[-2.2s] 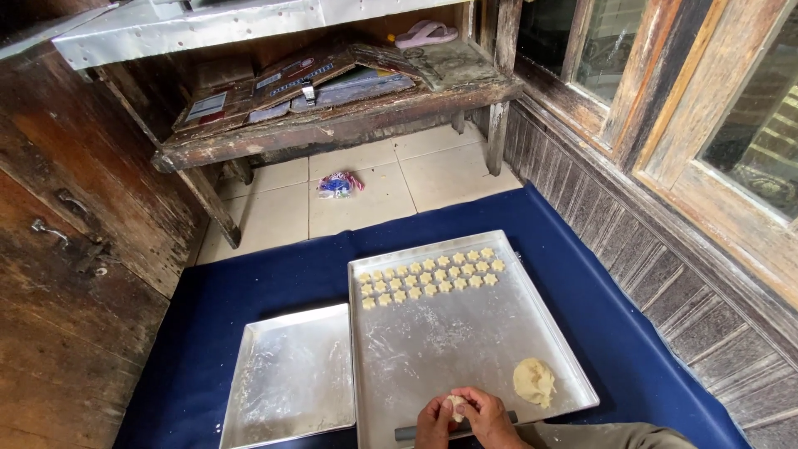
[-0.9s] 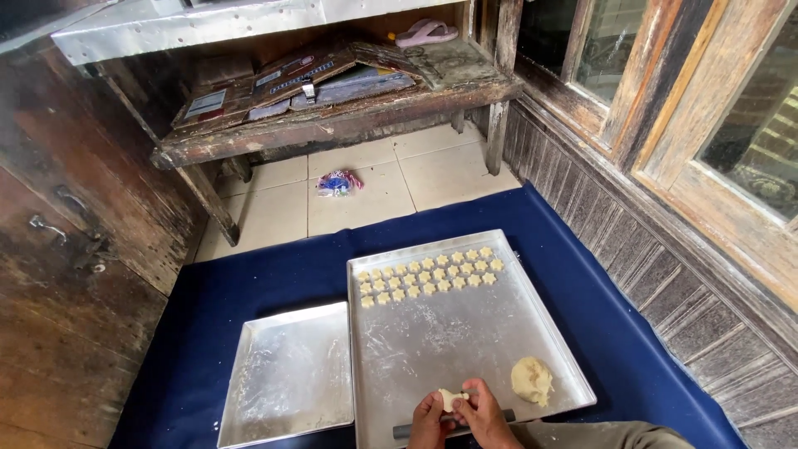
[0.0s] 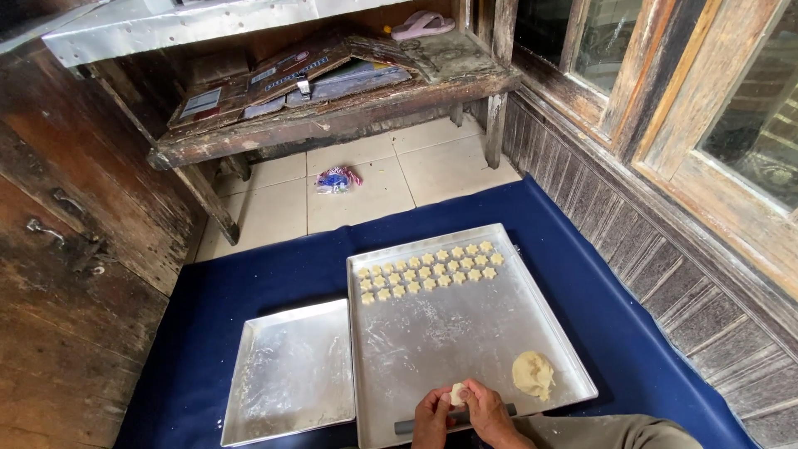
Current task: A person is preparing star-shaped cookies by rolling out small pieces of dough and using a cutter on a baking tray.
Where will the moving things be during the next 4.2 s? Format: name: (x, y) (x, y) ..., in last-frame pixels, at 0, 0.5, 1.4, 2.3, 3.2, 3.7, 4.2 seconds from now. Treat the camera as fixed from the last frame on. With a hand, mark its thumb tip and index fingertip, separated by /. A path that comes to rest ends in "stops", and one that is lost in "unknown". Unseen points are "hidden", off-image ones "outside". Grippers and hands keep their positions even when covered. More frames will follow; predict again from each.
right hand: (465, 392)/(461, 396) (462, 388)/(452, 395) (456, 393)/(462, 395) (457, 402)/(452, 397) (450, 396)/(460, 408) (455, 393)/(454, 394) (455, 395)/(451, 380)

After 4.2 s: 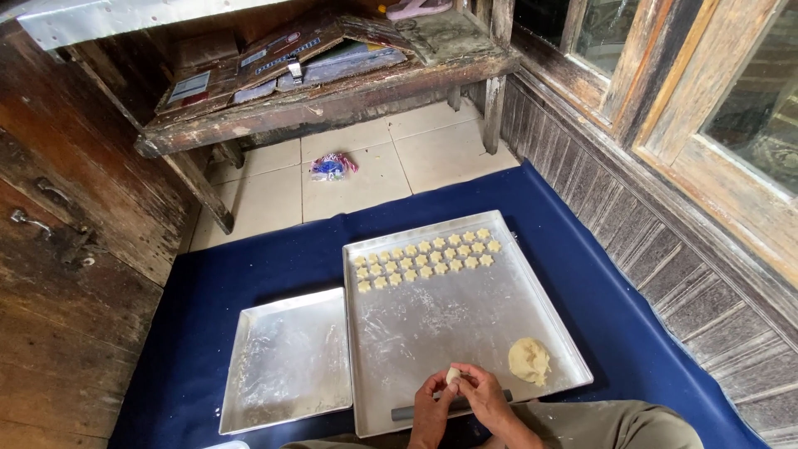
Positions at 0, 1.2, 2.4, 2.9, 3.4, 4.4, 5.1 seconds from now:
left hand: (454, 388)/(454, 377) (445, 386)/(446, 381) (447, 387)/(438, 372) (446, 387)/(445, 378) (439, 385)/(444, 384) (436, 380)/(451, 392) (433, 383)/(445, 390)
right hand: (455, 383)/(451, 368) (455, 389)/(449, 381) (452, 391)/(449, 380) (454, 383)/(451, 374) (449, 387)/(449, 380) (449, 385)/(441, 377) (450, 390)/(451, 385)

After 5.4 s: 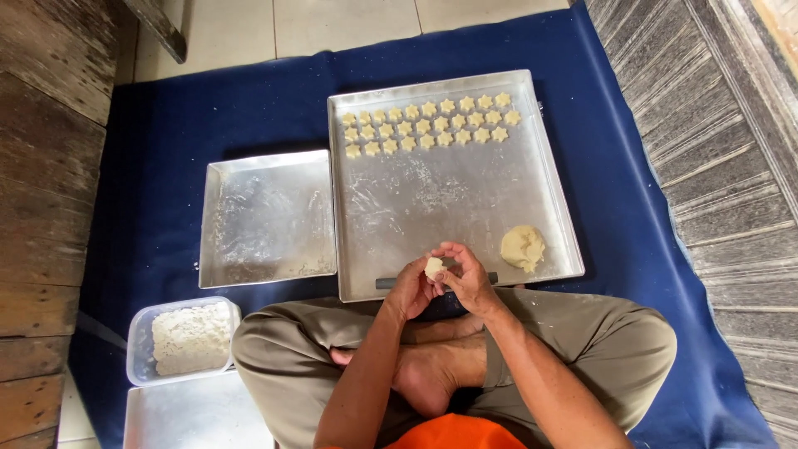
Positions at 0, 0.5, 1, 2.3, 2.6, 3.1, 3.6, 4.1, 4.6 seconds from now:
small piece of dough: (434, 267) (435, 259) (440, 263) (440, 264) (438, 262) (437, 264) (438, 263) (430, 268) (417, 268)
left hand: (429, 250)/(438, 263) (425, 253)/(433, 267) (435, 258)/(441, 257) (430, 262)/(432, 258) (428, 261)/(429, 258) (428, 263)/(431, 265) (431, 266)/(432, 259) (427, 267)/(427, 260) (418, 262)/(418, 261)
right hand: (435, 272)/(442, 246) (444, 257)/(439, 249) (445, 262)/(448, 255) (445, 265)/(445, 252) (439, 266)/(443, 252) (448, 262)/(448, 258) (448, 261)/(449, 255) (438, 273)/(443, 266) (457, 263)/(455, 258)

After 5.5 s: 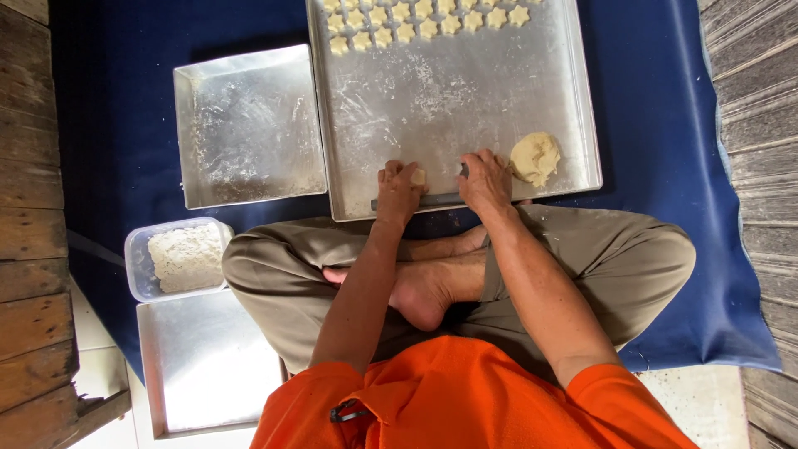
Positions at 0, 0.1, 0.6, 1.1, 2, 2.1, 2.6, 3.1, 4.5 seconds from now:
gray rolling pin: (435, 200) (435, 200) (430, 200) (420, 183) (407, 159) (406, 158) (405, 159) (405, 158) (411, 167)
metal star cookie cutter: (463, 168) (469, 165) (491, 162) stops
left hand: (426, 190)/(415, 165) (420, 187)/(415, 161) (408, 209)/(403, 177) (392, 191)/(391, 179) (406, 159)/(388, 135) (414, 169)/(393, 140) (413, 184)/(400, 139) (411, 193)/(407, 147) (415, 189)/(410, 153)
right hand: (460, 178)/(463, 159) (466, 172)/(470, 158) (451, 201)/(449, 191) (432, 188)/(431, 176) (421, 144)/(421, 121) (421, 141)/(421, 119) (419, 128)/(435, 102) (419, 122)/(437, 100) (427, 142)/(437, 118)

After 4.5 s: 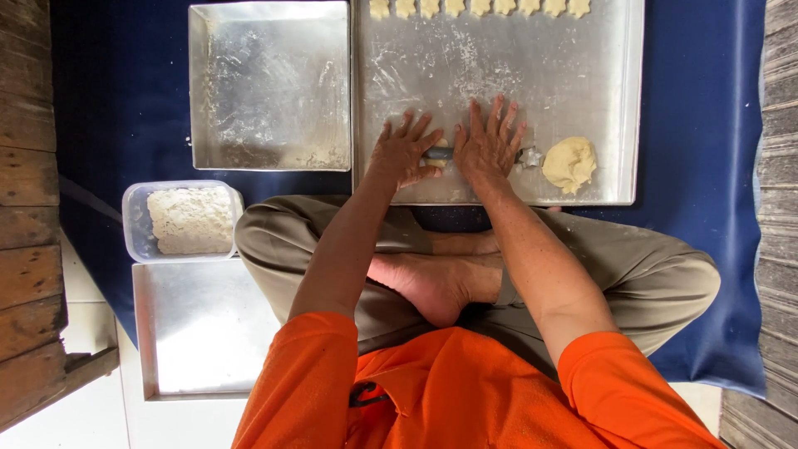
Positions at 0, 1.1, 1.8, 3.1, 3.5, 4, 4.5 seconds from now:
small piece of dough: (435, 160) (435, 160) (435, 160) (439, 155) (431, 150) (435, 134) (435, 134)
gray rolling pin: (446, 153) (445, 161) (450, 174) (520, 84) (510, 83) (482, 105) (452, 152)
left hand: (441, 174)/(440, 132) (414, 191)/(434, 126) (411, 150)/(408, 122) (434, 149)/(436, 130) (427, 141)/(434, 134) (412, 153)/(413, 137) (420, 163)/(410, 133)
right hand: (462, 124)/(477, 99) (454, 143)/(473, 119) (465, 179)/(465, 162) (524, 127)/(529, 111) (514, 126)/(520, 109) (496, 137)/(499, 117) (468, 160)/(458, 145)

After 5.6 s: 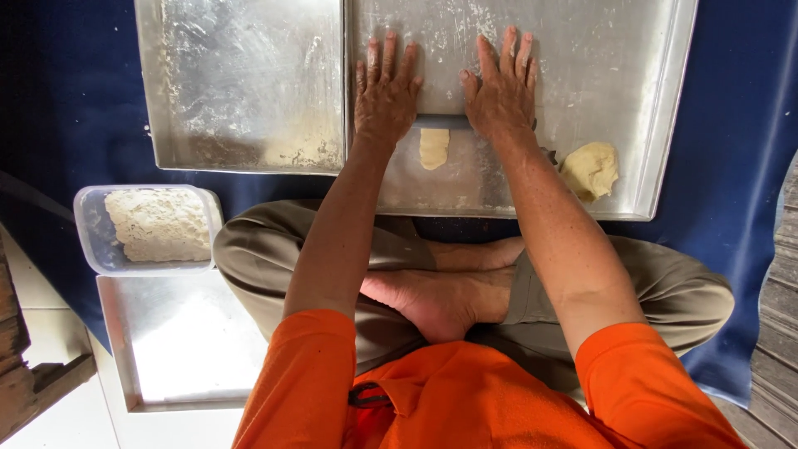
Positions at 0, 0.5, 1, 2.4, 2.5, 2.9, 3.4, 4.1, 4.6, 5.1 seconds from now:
small piece of dough: (434, 146) (434, 146) (434, 146) (434, 146) (434, 146) (434, 146) (439, 152) (434, 133) stops
gray rolling pin: (449, 121) (447, 126) (453, 142) (449, 102) (447, 102) (450, 113) (461, 150) (458, 104) (467, 106) (467, 178)
left hand: (418, 78)/(409, 42) (417, 101)/(406, 65) (417, 134)/(406, 104) (413, 43)/(415, 7) (412, 38)/(418, 5) (415, 63)/(404, 27) (431, 153)/(423, 103) (435, 90)/(426, 48) (416, 67)/(415, 51) (440, 94)/(438, 88)
right hand: (469, 76)/(487, 39) (468, 98)/(481, 64) (469, 126)/(483, 99) (473, 39)/(487, 5) (473, 34)/(483, 2) (474, 62)/(490, 29) (474, 131)/(491, 100) (480, 42)/(500, 8) (475, 118)/(475, 95) (477, 180)/(471, 160)

